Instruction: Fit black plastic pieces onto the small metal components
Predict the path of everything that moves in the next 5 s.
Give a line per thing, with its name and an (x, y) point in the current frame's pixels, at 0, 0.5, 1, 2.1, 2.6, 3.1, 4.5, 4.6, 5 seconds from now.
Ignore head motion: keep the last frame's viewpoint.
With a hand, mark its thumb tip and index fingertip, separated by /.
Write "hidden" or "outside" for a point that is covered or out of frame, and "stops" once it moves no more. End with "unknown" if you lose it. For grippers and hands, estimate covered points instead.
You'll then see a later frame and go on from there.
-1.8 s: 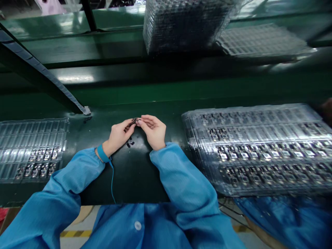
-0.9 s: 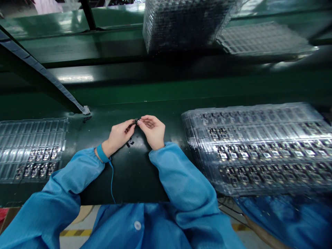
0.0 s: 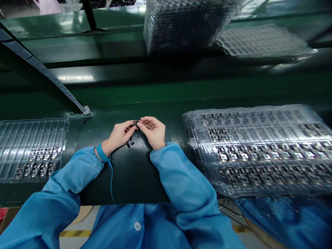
small metal component: (136, 123) (136, 124) (137, 122) (136, 120) (157, 115) (329, 165) hidden hidden hidden
small black plastic piece: hidden hidden hidden hidden hidden hidden (148, 148) (145, 141) hidden
left hand: (135, 127)/(138, 123) (136, 129)/(139, 120) (135, 126)/(136, 121) (134, 125)/(135, 119) (132, 124)/(131, 116) (132, 125)/(133, 119) (128, 122)/(129, 115) (124, 119)/(125, 112) (123, 117)/(124, 111)
right hand: (137, 124)/(141, 120) (136, 125)/(139, 118) (138, 124)/(142, 117) (136, 124)/(137, 122) (155, 116)/(156, 115) (318, 171)/outside (152, 151)/(150, 148) (145, 144)/(143, 140) (127, 140)/(127, 136)

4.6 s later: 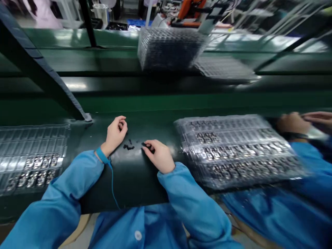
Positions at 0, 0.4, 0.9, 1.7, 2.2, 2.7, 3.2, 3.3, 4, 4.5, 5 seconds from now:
right hand: (144, 148)/(143, 144) (127, 144)/(127, 140) (133, 139)/(133, 140) (147, 127)/(147, 125) (147, 127)/(148, 126) (152, 125)/(150, 123) (142, 132)/(139, 131) (137, 137)/(134, 135) (133, 139)/(131, 139) (138, 135)/(134, 133) (132, 144)/(132, 144)

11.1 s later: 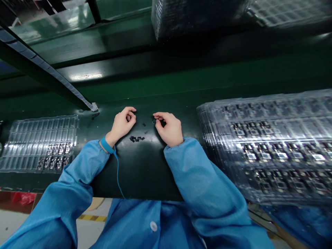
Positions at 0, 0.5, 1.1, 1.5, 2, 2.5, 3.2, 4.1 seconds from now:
right hand: (159, 122)/(153, 116) (158, 122)/(152, 117) (157, 124)/(151, 118) (161, 121)/(157, 114) (161, 122)/(156, 116) (163, 122)/(156, 115) (144, 129)/(145, 125) (145, 128)/(146, 124)

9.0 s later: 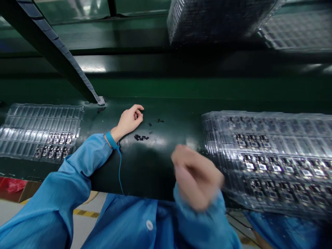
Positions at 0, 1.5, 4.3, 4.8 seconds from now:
small black plastic piece: (160, 121) (152, 120) hidden hidden
left hand: (140, 116)/(144, 110) (151, 124)/(152, 121) (149, 123)/(149, 120) (150, 123)/(149, 121)
right hand: (164, 149)/(164, 155) (156, 123)/(156, 118) unknown

